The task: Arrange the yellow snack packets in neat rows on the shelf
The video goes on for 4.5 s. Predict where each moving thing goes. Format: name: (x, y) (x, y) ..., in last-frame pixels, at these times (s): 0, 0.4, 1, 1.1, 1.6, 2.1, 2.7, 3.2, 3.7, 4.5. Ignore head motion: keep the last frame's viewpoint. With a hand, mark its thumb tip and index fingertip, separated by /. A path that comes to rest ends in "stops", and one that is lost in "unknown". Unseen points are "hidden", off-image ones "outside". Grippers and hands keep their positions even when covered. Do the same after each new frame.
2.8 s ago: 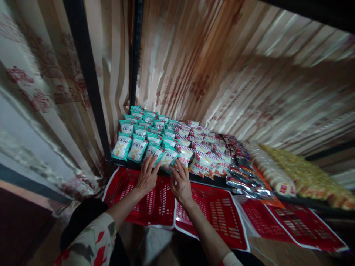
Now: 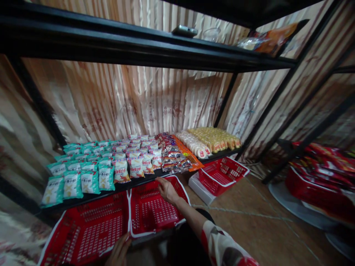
left hand: (119, 253)/(132, 240) (129, 240)/(137, 229) (168, 224)/(170, 214) (172, 211)/(171, 202) (179, 179)/(174, 174) (171, 164)/(166, 162) (172, 162)/(169, 159) (174, 161)/(171, 157) (166, 168)/(163, 166) (169, 161)/(166, 159)
right hand: (161, 187)/(155, 180) (181, 174)/(176, 168) (185, 168)/(180, 164) (186, 168)/(182, 164) (188, 161)/(183, 158) (180, 152)/(177, 150) (177, 147)/(174, 146) (175, 147)/(174, 145) stops

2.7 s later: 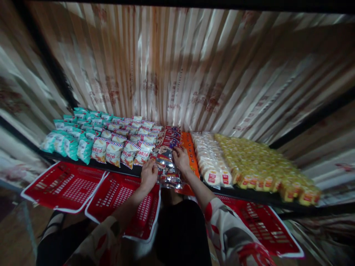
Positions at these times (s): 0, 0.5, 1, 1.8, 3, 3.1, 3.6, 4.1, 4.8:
left hand: (155, 165)/(156, 161) (157, 167)/(159, 160) (147, 168)/(146, 164) (155, 163)/(155, 158) (159, 152)/(160, 150) (159, 152)/(161, 150) unknown

